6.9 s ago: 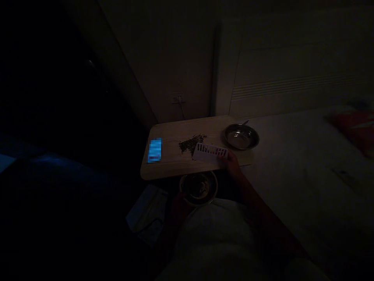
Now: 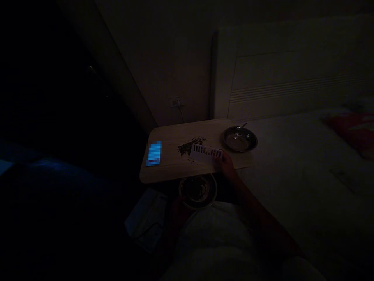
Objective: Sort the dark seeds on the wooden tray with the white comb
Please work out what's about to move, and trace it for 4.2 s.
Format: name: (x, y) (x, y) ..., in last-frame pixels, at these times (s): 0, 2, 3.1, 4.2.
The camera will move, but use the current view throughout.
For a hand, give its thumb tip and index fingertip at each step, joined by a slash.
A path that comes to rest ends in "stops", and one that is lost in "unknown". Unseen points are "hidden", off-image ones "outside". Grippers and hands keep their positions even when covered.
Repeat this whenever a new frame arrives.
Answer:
white slotted comb: (206, 155) (203, 164) (212, 163) (222, 163)
right hand: (214, 157)/(213, 154) (212, 165)/(210, 161) (221, 164)/(223, 158) (230, 169)/(236, 159)

